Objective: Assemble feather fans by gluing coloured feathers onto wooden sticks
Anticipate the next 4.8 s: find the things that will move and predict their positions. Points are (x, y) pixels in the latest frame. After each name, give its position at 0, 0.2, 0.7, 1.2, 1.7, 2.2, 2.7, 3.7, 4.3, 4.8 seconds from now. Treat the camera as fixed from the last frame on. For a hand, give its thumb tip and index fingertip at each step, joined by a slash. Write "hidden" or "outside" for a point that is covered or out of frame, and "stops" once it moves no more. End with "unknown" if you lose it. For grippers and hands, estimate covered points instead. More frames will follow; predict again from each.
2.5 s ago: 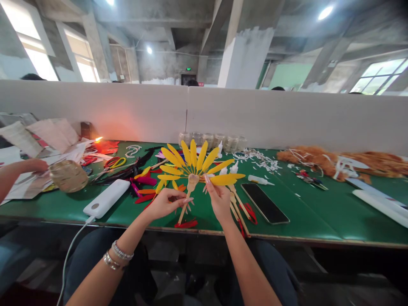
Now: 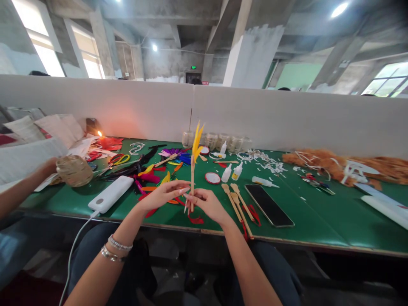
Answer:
yellow feather fan with wooden handle: (194, 160) (199, 158) (195, 171) (196, 169) (200, 161) (201, 158) (198, 154) (182, 159) (174, 163) (174, 164)
yellow feather: (177, 168) (177, 168) (181, 184) (180, 181) (168, 178) (183, 182) (183, 181) (150, 176) stops
left hand: (185, 188)/(191, 184) (167, 179)/(167, 177) (184, 190)/(175, 191) (179, 187)/(179, 183) (168, 176)/(165, 176) (175, 176)/(172, 174) (179, 178)/(175, 176) (165, 168)/(168, 174) stops
right hand: (188, 196)/(188, 204) (196, 190)/(200, 198) (191, 195)/(199, 204) (193, 194)/(202, 202) (198, 190)/(204, 196) (199, 184)/(202, 191) (198, 181)/(202, 190) (186, 189)/(188, 196) (180, 194)/(180, 200) (180, 194)/(180, 200)

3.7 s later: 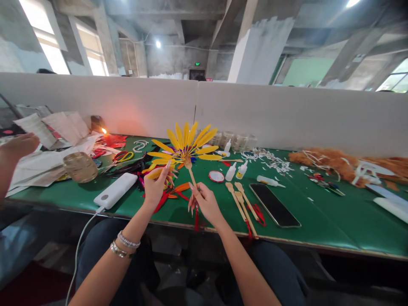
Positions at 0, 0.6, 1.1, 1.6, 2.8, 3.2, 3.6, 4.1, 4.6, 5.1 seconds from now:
yellow feather fan with wooden handle: (186, 157) (179, 161) (178, 161) (183, 158) (176, 164) stops
yellow feather: (155, 173) (156, 176) (154, 176) (155, 176) (146, 167) (146, 165) (143, 164) (145, 159) stops
left hand: (169, 166)/(172, 172) (167, 168)/(170, 174) (168, 167)/(171, 174) (166, 167)/(170, 171) (157, 160)/(161, 159) (157, 160)/(161, 157) (151, 158)/(154, 157) stops
right hand: (191, 187)/(192, 194) (184, 192)/(184, 198) (184, 192)/(184, 198) (187, 188)/(187, 195) (184, 195)/(186, 202) (185, 194)/(187, 202) stops

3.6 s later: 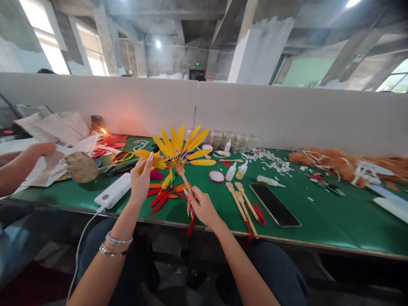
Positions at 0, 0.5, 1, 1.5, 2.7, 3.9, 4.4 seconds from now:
yellow feather fan with wooden handle: (178, 163) (176, 164) (178, 163) (177, 165) (176, 164) (181, 162) (191, 155)
yellow feather: (144, 164) (146, 159) (148, 159) (145, 160) (143, 163) (138, 153) (151, 158)
left hand: (151, 158)/(155, 157) (151, 158)/(154, 154) (151, 159)/(154, 155) (153, 160)/(155, 156) (163, 165)/(166, 167) (136, 154)/(138, 153) (154, 159)/(150, 154)
right hand: (186, 193)/(191, 201) (186, 194)/(190, 201) (187, 193)/(192, 200) (186, 194)/(191, 202) (187, 194)/(192, 202) (190, 191)/(194, 199) (196, 185)/(198, 193)

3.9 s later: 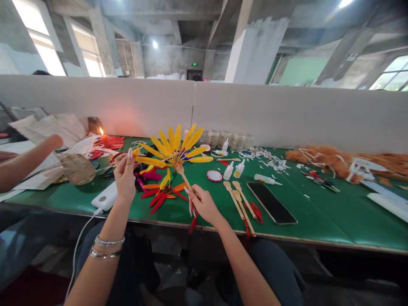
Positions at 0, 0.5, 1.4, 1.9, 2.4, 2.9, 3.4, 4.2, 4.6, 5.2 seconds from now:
yellow feather fan with wooden handle: (177, 162) (188, 155) (174, 163) stops
yellow feather: (135, 154) (147, 159) (144, 161) (145, 161) (144, 161) (141, 162) (139, 165) (140, 162) stops
left hand: (132, 155)/(134, 154) (150, 160)/(147, 155) (154, 161)/(149, 172) (153, 161)/(153, 164) (154, 162)/(149, 169) (150, 162)/(148, 166) (147, 159)/(148, 159) (150, 159)/(148, 158) stops
right hand: (187, 191)/(191, 198) (193, 184)/(195, 193) (185, 192)/(189, 200) stops

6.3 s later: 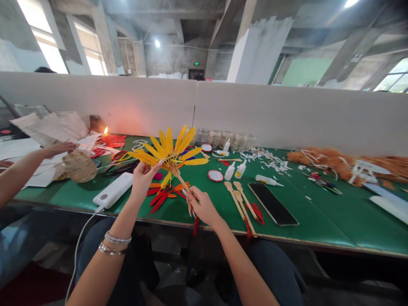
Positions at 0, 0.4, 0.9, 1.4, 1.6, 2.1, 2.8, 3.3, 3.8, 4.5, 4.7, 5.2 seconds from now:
yellow feather fan with wooden handle: (173, 164) (173, 164) (175, 163) (182, 159) (187, 155) (186, 155) (175, 163) (173, 165) (172, 166) (166, 168) (165, 168) (170, 168)
yellow feather: (143, 157) (143, 157) (145, 156) (155, 149) (162, 145) (161, 147) (145, 161) (142, 162) (141, 163) (135, 170) (135, 170) (140, 165)
left hand: (161, 163)/(158, 159) (158, 161)/(155, 167) (164, 163)/(161, 166) (169, 170)/(171, 187) (187, 203)/(181, 205) (171, 175)/(169, 163) (158, 161)/(152, 158) (157, 161)/(156, 159) (161, 162)/(165, 161) (168, 164)/(169, 161) (169, 165)/(170, 162) (155, 159)/(163, 158)
right hand: (186, 193)/(189, 202) (186, 193)/(190, 202) (186, 192)/(190, 201) (192, 188)/(193, 195) (196, 184)/(198, 193) (195, 185)/(197, 194) (188, 191)/(192, 200) (187, 194)/(191, 202) (187, 194)/(191, 202) (182, 196)/(187, 205) (182, 196)/(187, 206) (185, 193)/(189, 201)

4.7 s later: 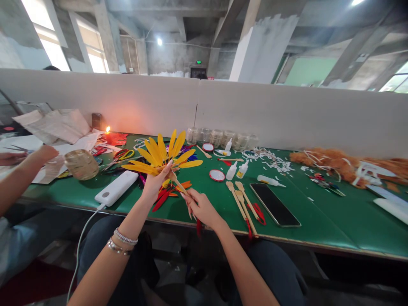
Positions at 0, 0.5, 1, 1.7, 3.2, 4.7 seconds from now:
yellow feather fan with wooden handle: (168, 167) (173, 167) (180, 166) (180, 166) (179, 165) (184, 163)
yellow feather: (138, 168) (143, 163) (154, 168) (156, 168) (155, 166) (156, 163)
left hand: (172, 164)/(172, 161) (157, 158)/(166, 157) (150, 163)/(150, 164) (152, 163)/(156, 169) (152, 162)/(146, 152) (159, 167)/(159, 165)
right hand: (184, 196)/(189, 205) (187, 192)/(190, 201) (200, 190)/(205, 199) stops

